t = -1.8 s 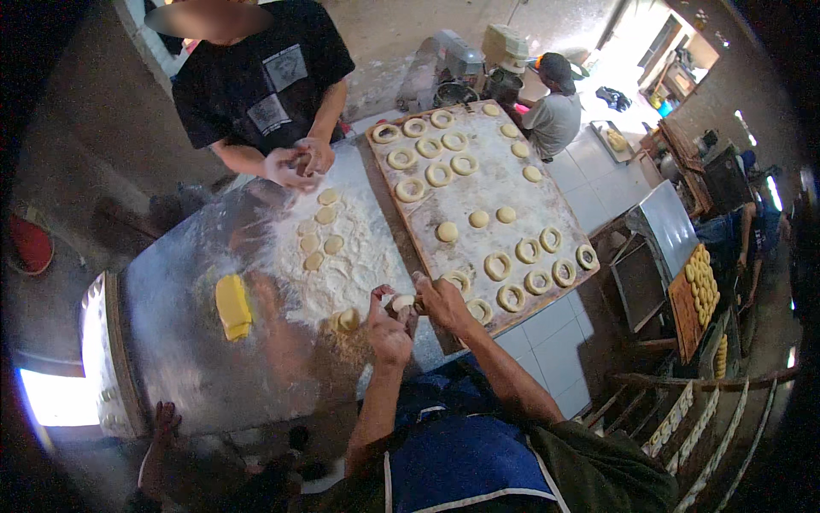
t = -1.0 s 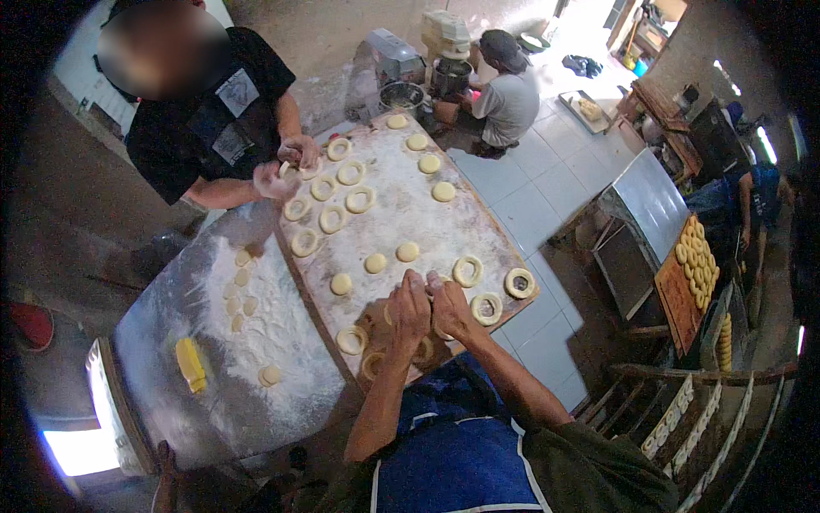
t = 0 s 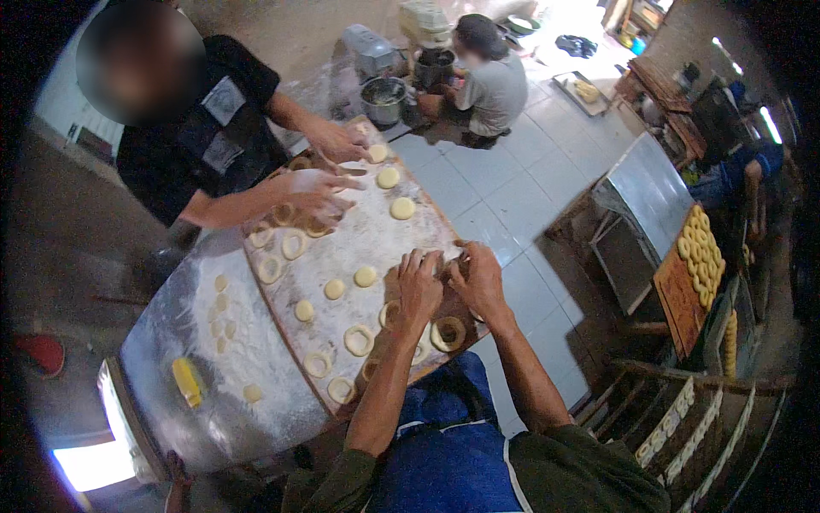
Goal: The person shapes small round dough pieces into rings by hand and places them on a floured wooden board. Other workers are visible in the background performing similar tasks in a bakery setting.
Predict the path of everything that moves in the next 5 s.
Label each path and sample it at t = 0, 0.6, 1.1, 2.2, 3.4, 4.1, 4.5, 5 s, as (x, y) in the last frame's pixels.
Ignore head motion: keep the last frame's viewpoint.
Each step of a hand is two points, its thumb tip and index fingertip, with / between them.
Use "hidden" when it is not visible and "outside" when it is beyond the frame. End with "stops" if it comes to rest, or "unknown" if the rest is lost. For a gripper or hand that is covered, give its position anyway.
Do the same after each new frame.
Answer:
dough piece: (365, 276) (357, 297) (263, 369) (307, 331) (438, 267) (437, 242) stops
dough piece: (334, 289) (296, 333) (251, 387) (245, 378) stops
dough piece: (304, 310) (304, 310) (304, 310) (304, 310) (304, 310) (304, 310) (306, 310) (265, 360)
left hand: (430, 269)/(427, 257) (307, 331)/(290, 328) (258, 382)/(247, 377) (298, 332)/(303, 330) (425, 245)/(433, 261) (425, 236)/(417, 232) (307, 316)/(297, 311) (256, 382)/(262, 376)
right hand: (450, 269)/(457, 246) (356, 305)/(357, 296) (273, 364)/(273, 355) (312, 309)/(331, 334) (443, 253)/(448, 275) (452, 251)/(456, 228) (405, 302)/(400, 281) (274, 360)/(269, 344)

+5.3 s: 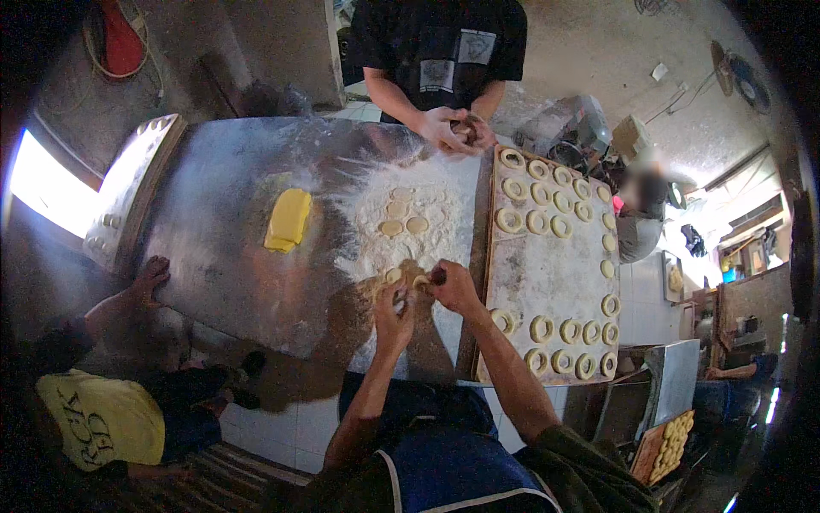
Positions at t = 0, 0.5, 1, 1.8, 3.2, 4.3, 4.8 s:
dough piece: (422, 282) (462, 298) (521, 295) (584, 312) (591, 297) stops
dough piece: (380, 294) (380, 294) (380, 294) (380, 294) (378, 297) (459, 306) (525, 311)
left hand: (412, 293)/(405, 285) (460, 302)/(461, 284) (498, 277)/(503, 284) (586, 291)/(582, 292) (391, 304)/(381, 293) (457, 309)/(453, 290) (509, 292)/(512, 299)
right hand: (427, 285)/(438, 275) (486, 273)/(469, 278) (537, 282)/(519, 290) (602, 301)/(577, 307) (538, 340)/(539, 323) (485, 292)/(468, 310) (529, 298)/(516, 320)

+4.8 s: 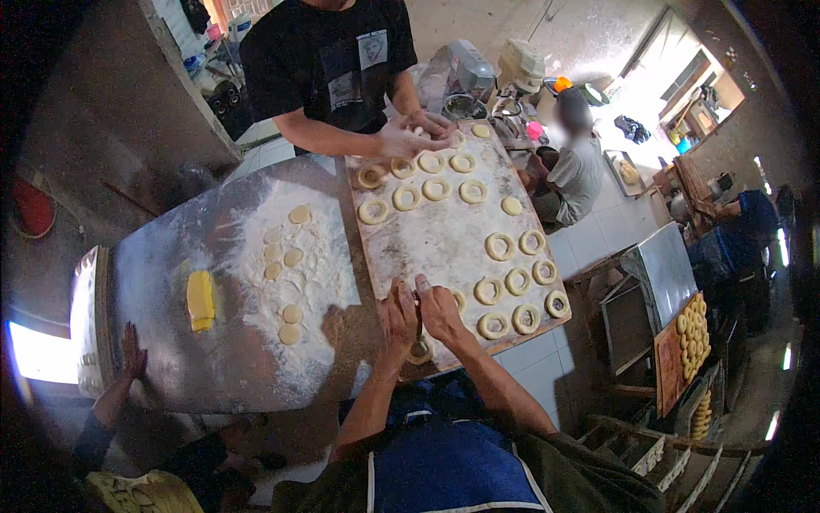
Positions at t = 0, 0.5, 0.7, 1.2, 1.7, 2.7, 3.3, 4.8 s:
dough piece: (416, 296) (462, 282) (476, 272) (468, 267) (468, 257) stops
dough piece: (290, 333) (290, 333) (290, 333) (290, 333) (290, 333) (324, 324) (369, 305) (436, 255)
left hand: (395, 283)/(404, 288) (439, 260)/(447, 278) (463, 252)/(463, 270) (455, 254)/(439, 251) (457, 256)/(447, 246) (325, 327)/(324, 318) (348, 301)/(349, 289) (410, 257)/(405, 253)
right hand: (416, 281)/(419, 306) (472, 265)/(467, 288) (490, 254)/(477, 282) (482, 261)/(482, 265) (478, 293)/(477, 265) (327, 327)/(330, 298) (380, 286)/(376, 301) (450, 268)/(452, 251)

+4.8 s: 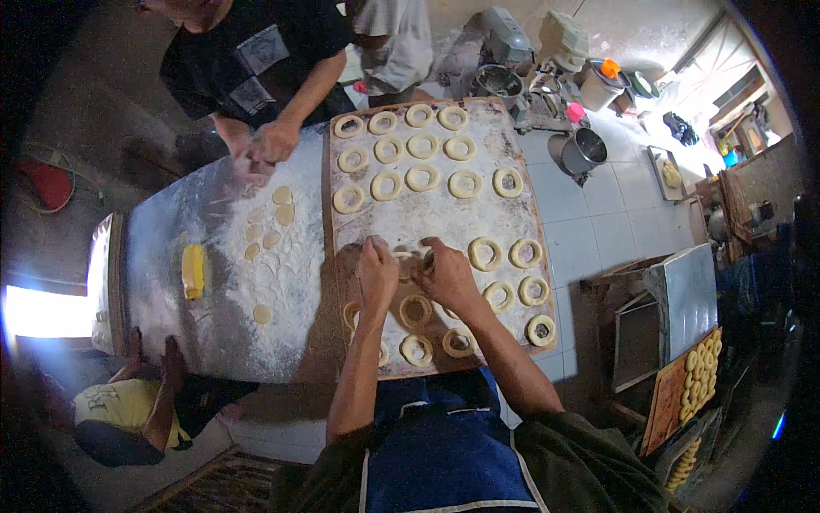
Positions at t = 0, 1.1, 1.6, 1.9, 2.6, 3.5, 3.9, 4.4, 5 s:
dough piece: (261, 313) (290, 312) (308, 326) (309, 315) (373, 283) (359, 269) stops
dough piece: (284, 214) (284, 214) (284, 214) (284, 214) (284, 214) (284, 214) (295, 222) (290, 301) (318, 303)
left hand: (384, 251)/(380, 247) (285, 323)/(283, 315) (299, 327)/(298, 307) (292, 304)/(303, 297) (334, 272)/(350, 266) (335, 251)/(327, 249) (302, 224)/(296, 219) (290, 295)/(293, 286) (308, 295)/(308, 286)
right hand: (421, 272)/(426, 253) (293, 320)/(293, 300) (306, 308)/(304, 299) (325, 292)/(323, 317) (368, 272)/(379, 291) (385, 310)/(373, 281) (356, 302)/(352, 278) (294, 302)/(295, 272) (342, 278)/(333, 293)

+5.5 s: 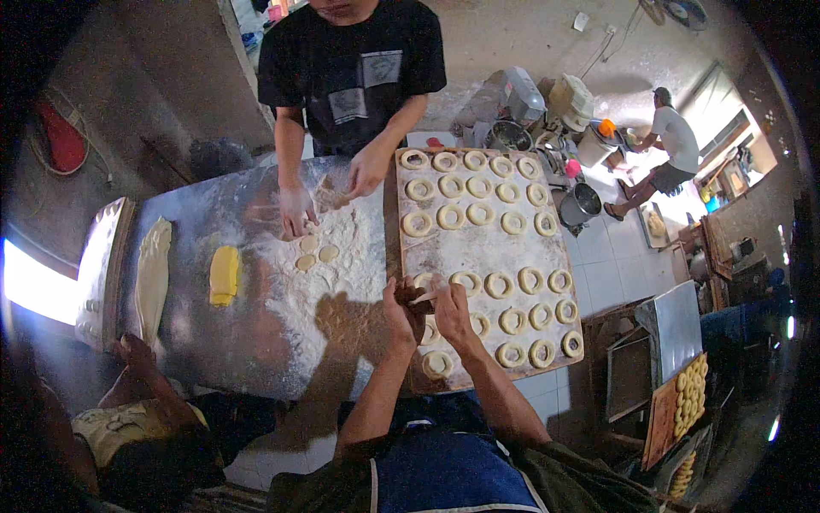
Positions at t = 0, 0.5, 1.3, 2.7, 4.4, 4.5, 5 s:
dough piece: (422, 296) (444, 287) (416, 251) stops
dough piece: (328, 253) (328, 253) (328, 253) (353, 309) (492, 252) stops
left hand: (399, 279)/(415, 286) (429, 277)/(431, 285) (413, 252)/(397, 244) (351, 316)/(342, 296) (464, 241)/(456, 231) (415, 271)/(405, 257) (311, 272)/(300, 263)
right hand: (430, 280)/(430, 303) (444, 279)/(449, 297) (433, 260)/(435, 237) (374, 287)/(366, 298) (503, 260)/(509, 245) (497, 272)/(498, 255) (417, 316)/(413, 291)

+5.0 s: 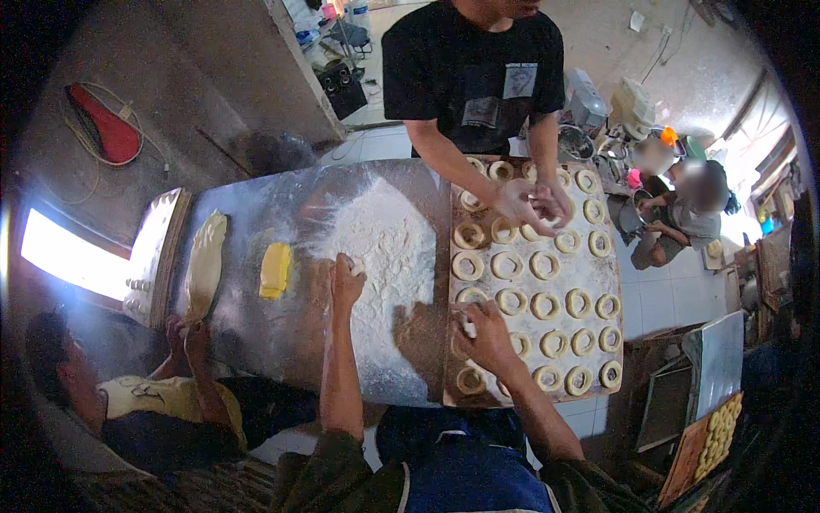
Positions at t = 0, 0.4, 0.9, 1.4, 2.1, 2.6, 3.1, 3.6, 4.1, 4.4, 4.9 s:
floured wooden board: (536, 276) (536, 276) (536, 276) (536, 276) (536, 276) (536, 276) (536, 276) (529, 277) (527, 283) (529, 298) (583, 436)
dough piece: (610, 339) (610, 339) (610, 339) (610, 339) (610, 339) (610, 339) (610, 339) (610, 339) (609, 342) (580, 380) outside
dough piece: (606, 307) (606, 307) (606, 307) (606, 307) (606, 307) (606, 307) (606, 307) (606, 307) (608, 308) (592, 344) (560, 512)
dough piece: (470, 301) (470, 301) (470, 301) (470, 301) (470, 301) (470, 301) (470, 301) (470, 301) (462, 293) (478, 249) (581, 381)
dough piece: (578, 303) (578, 303) (578, 303) (578, 303) (578, 303) (578, 303) (578, 303) (578, 303) (576, 302) (564, 329) (566, 483)
dough piece: (545, 305) (545, 305) (545, 305) (545, 305) (545, 305) (545, 305) (545, 305) (545, 305) (539, 302) (531, 315) (570, 452)
dough piece: (511, 301) (511, 301) (511, 301) (511, 301) (511, 301) (511, 301) (511, 301) (511, 301) (503, 295) (513, 274) (579, 418)
dough piece: (468, 265) (468, 265) (468, 265) (468, 265) (468, 265) (468, 265) (468, 265) (468, 265) (459, 255) (491, 217) (614, 366)
dough piece: (543, 265) (543, 265) (543, 265) (543, 265) (543, 265) (543, 265) (543, 265) (543, 265) (541, 261) (547, 277) (608, 440)
dough piece: (345, 262) (384, 298) (384, 320) (413, 300) (537, 304) (598, 278) (592, 277) (591, 274) (597, 270) (594, 301) (589, 493)
left hand: (361, 274)/(350, 264) (373, 302)/(375, 299) (375, 320)/(382, 306) (406, 293)/(405, 296) (515, 285)/(517, 295) (588, 258)/(581, 252) (595, 271)/(584, 259) (427, 349)/(414, 340) (406, 335)/(410, 329) (446, 330)/(455, 319) (482, 368)/(493, 368)
right hand: (458, 330)/(457, 305) (385, 307)/(389, 293) (390, 308)/(385, 296) (419, 285)/(422, 303) (553, 289)/(540, 311) (601, 282)/(606, 276) (616, 347)/(620, 338) (611, 355)/(606, 353) (627, 348)/(605, 345) (560, 395)/(576, 383) outside

